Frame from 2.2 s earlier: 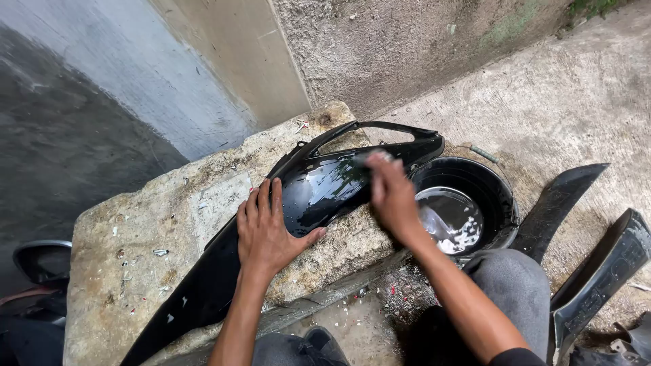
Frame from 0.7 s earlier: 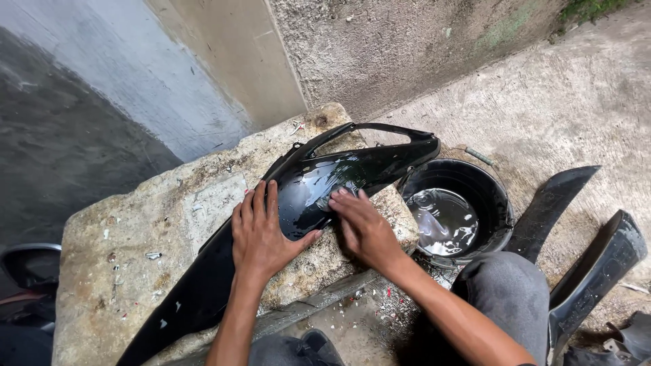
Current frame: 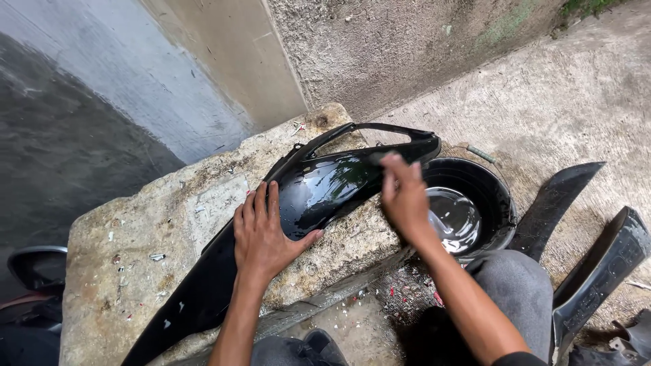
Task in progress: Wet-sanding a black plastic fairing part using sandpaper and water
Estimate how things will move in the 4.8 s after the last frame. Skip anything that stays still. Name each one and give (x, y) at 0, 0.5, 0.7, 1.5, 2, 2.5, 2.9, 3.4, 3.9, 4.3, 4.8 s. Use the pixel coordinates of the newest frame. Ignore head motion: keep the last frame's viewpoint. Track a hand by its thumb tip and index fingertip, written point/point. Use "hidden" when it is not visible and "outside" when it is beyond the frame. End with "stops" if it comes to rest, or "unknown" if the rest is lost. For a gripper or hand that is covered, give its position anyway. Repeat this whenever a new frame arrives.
small gray sandpaper piece: (387, 159) (374, 167) (394, 152) (341, 185) (347, 176) (357, 168) (391, 147) (397, 147) (398, 151) (361, 179) (359, 183)
right hand: (387, 175)/(379, 163) (373, 184)/(363, 173) (392, 166)/(387, 155) (343, 201)/(330, 189) (351, 191)/(339, 179) (358, 186)/(349, 172) (392, 162)/(386, 150) (398, 162)/(392, 151) (397, 168)/(391, 153) (364, 198)/(355, 181) (361, 203)/(354, 184)

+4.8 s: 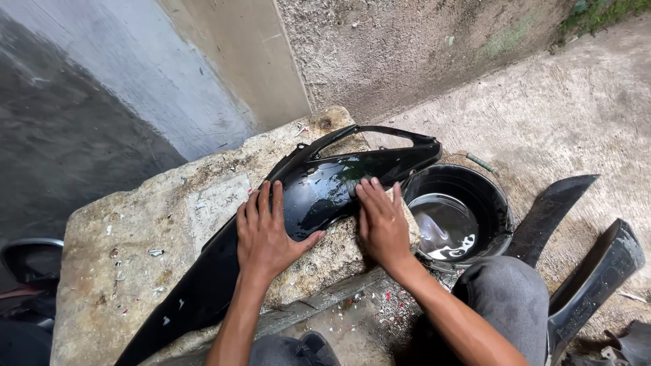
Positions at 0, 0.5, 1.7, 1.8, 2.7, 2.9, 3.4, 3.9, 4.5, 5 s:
small gray sandpaper piece: (363, 185) (364, 180) (380, 167) (394, 152) (378, 170) (390, 149) (388, 151) (385, 156) (391, 150) (381, 167)
right hand: (364, 204)/(358, 186) (370, 199)/(366, 180) (386, 181)/(381, 167) (395, 168)/(392, 154) (382, 187)/(378, 173) (393, 166)/(389, 152) (390, 169)/(388, 154) (388, 172)/(385, 159) (394, 166)/(392, 153) (385, 182)/(383, 168)

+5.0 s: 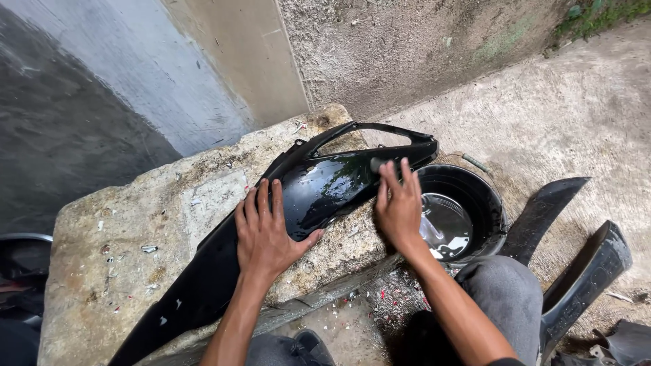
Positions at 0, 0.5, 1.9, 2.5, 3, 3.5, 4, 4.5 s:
small gray sandpaper piece: (378, 165) (373, 170) (386, 153) (375, 168) (381, 157) (389, 152) (393, 147) (391, 141)
right hand: (383, 180)/(381, 166) (379, 184)/(376, 171) (388, 171)/(386, 158) (380, 180)/(378, 166) (384, 173)/(382, 160) (388, 168)/(386, 156) (392, 164)/(390, 152) (392, 157)/(390, 147)

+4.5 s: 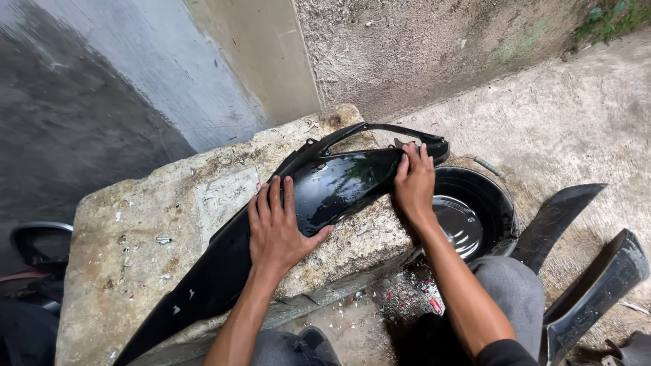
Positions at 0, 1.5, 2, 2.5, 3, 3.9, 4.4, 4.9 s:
small gray sandpaper piece: (404, 145) (407, 144) (406, 152) (411, 164) (409, 172) (403, 180) (377, 183) (398, 162)
right hand: (404, 161)/(403, 151) (407, 161)/(406, 151) (408, 166)/(407, 155) (409, 174)/(404, 171) (405, 173)/(406, 162) (401, 186)/(401, 164) (382, 208)/(370, 190) (388, 177)/(390, 158)

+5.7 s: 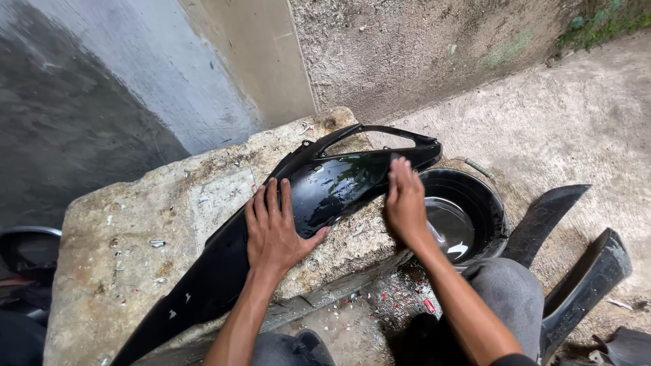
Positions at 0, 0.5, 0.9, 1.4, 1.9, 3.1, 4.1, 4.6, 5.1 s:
small gray sandpaper piece: (397, 159) (405, 152) (409, 146) stops
right hand: (389, 174)/(391, 158) (395, 165)/(399, 154) (401, 157)/(404, 148) (402, 155)/(405, 145) (400, 164)/(402, 150) (401, 165)/(402, 151) (402, 158)/(403, 146) (400, 164)/(402, 149) (405, 164)/(404, 151)

